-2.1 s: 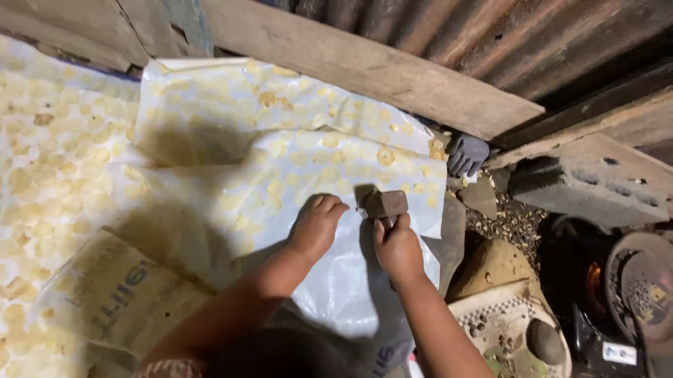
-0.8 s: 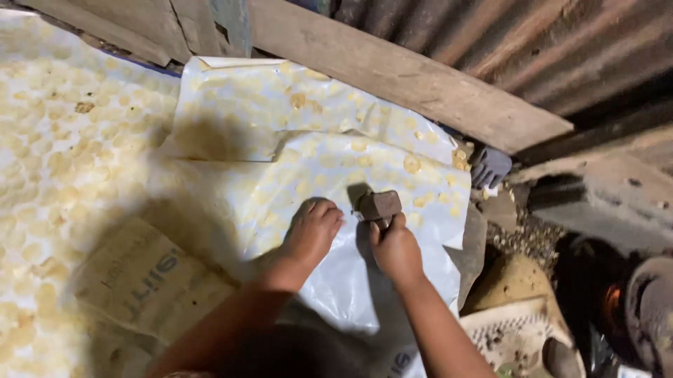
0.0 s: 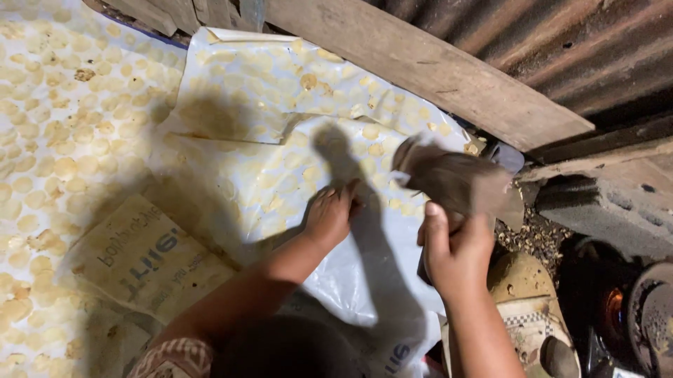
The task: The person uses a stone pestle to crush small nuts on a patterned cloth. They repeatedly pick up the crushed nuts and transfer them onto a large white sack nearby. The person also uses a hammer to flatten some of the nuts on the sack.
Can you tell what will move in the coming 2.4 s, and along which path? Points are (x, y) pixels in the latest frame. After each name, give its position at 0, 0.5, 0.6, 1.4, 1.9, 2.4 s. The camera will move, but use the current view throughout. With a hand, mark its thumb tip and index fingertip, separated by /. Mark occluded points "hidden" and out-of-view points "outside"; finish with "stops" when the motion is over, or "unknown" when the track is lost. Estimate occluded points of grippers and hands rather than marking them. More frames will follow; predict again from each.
metal hammer with brown handle: (452, 200) (374, 216) (384, 216) (372, 214) (346, 208) (347, 209)
left hand: (356, 205)/(356, 183) (319, 221)/(329, 212) (328, 215)/(335, 206) (312, 212)/(316, 201) (295, 203)/(298, 181) (297, 207)/(302, 185)
right hand: (421, 210)/(426, 213) (367, 224)/(385, 217) (374, 219)/(389, 214) (361, 220)/(376, 217) (340, 219)/(360, 211) (344, 218)/(364, 211)

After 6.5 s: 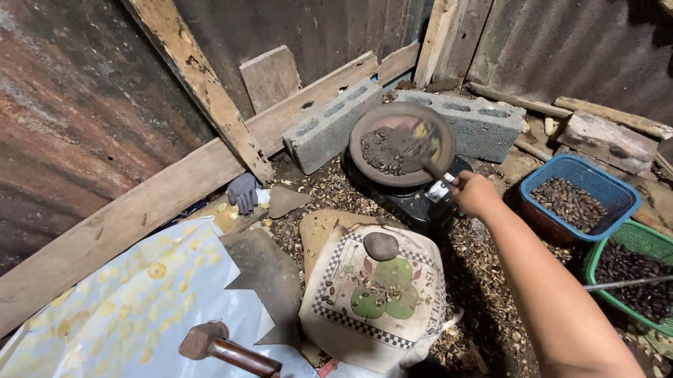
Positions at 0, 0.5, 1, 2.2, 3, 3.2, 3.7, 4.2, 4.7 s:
slotted metal spatula with wooden handle: (430, 165) (420, 139) (438, 150) (389, 165) stops
rounded gray stone pestle: (381, 246) (381, 246) (381, 246) (381, 246) (401, 281) (410, 270) (409, 267) (402, 275) (365, 268)
right hand: (448, 188)/(457, 186) (445, 191)/(448, 179) (456, 184)/(458, 178) (375, 267)/(374, 253) (384, 286)/(387, 264) (391, 272)/(400, 257) (394, 273)/(403, 255) (393, 281)/(401, 262) (353, 277)/(356, 256)

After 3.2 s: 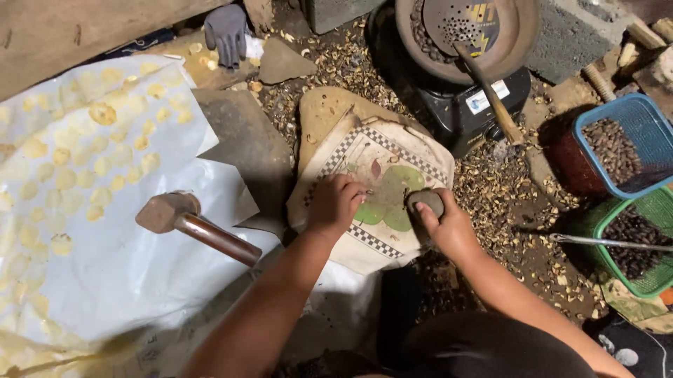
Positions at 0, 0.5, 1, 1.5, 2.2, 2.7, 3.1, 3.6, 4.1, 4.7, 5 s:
rounded gray stone pestle: (425, 204) (424, 201) (413, 207) (376, 190) (367, 190) (370, 196) (364, 189) (383, 184) (373, 204) (371, 169) (366, 182)
left hand: (365, 197)/(362, 190) (353, 196)/(355, 185) (353, 192)/(351, 180) (349, 194)/(351, 184) (345, 198)/(340, 182) (347, 190)/(345, 184) (341, 193)/(345, 180) (339, 191)/(339, 181) (350, 185)/(346, 171) (341, 183)/(338, 175) (341, 195)/(333, 170)
right hand: (418, 205)/(430, 190) (419, 206)/(433, 189) (414, 214)/(429, 196) (374, 201)/(382, 176) (367, 201)/(375, 175) (369, 210)/(375, 185) (362, 201)/(368, 173) (371, 196)/(382, 171) (369, 215)/(382, 194) (364, 177)/(377, 158) (359, 189)/(368, 164)

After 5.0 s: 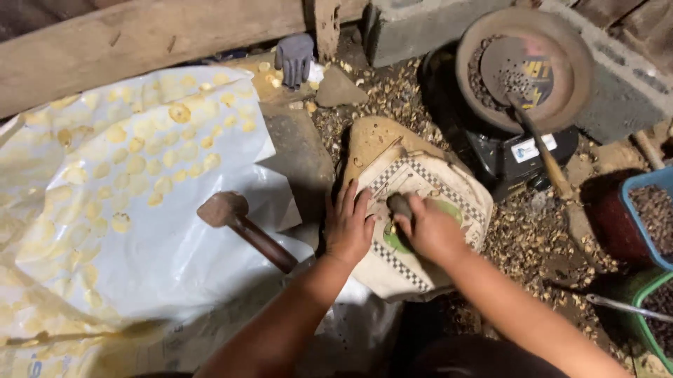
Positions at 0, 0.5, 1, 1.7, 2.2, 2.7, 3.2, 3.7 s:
rounded gray stone pestle: (400, 207) (397, 187) (430, 180) (444, 183) stops
left hand: (374, 218)/(370, 193) (382, 212)/(372, 180) (359, 196)/(363, 189) (377, 215)/(373, 214) (397, 256)/(399, 256) (427, 315)/(430, 319) (412, 310)/(413, 308) (441, 305)/(452, 308)
right hand: (394, 213)/(404, 190) (392, 197)/(406, 181) (424, 204)/(419, 178) (452, 224)/(452, 220) (441, 246)/(447, 238) (469, 274)/(467, 272) (479, 306)/(476, 306) (476, 334)/(459, 321)

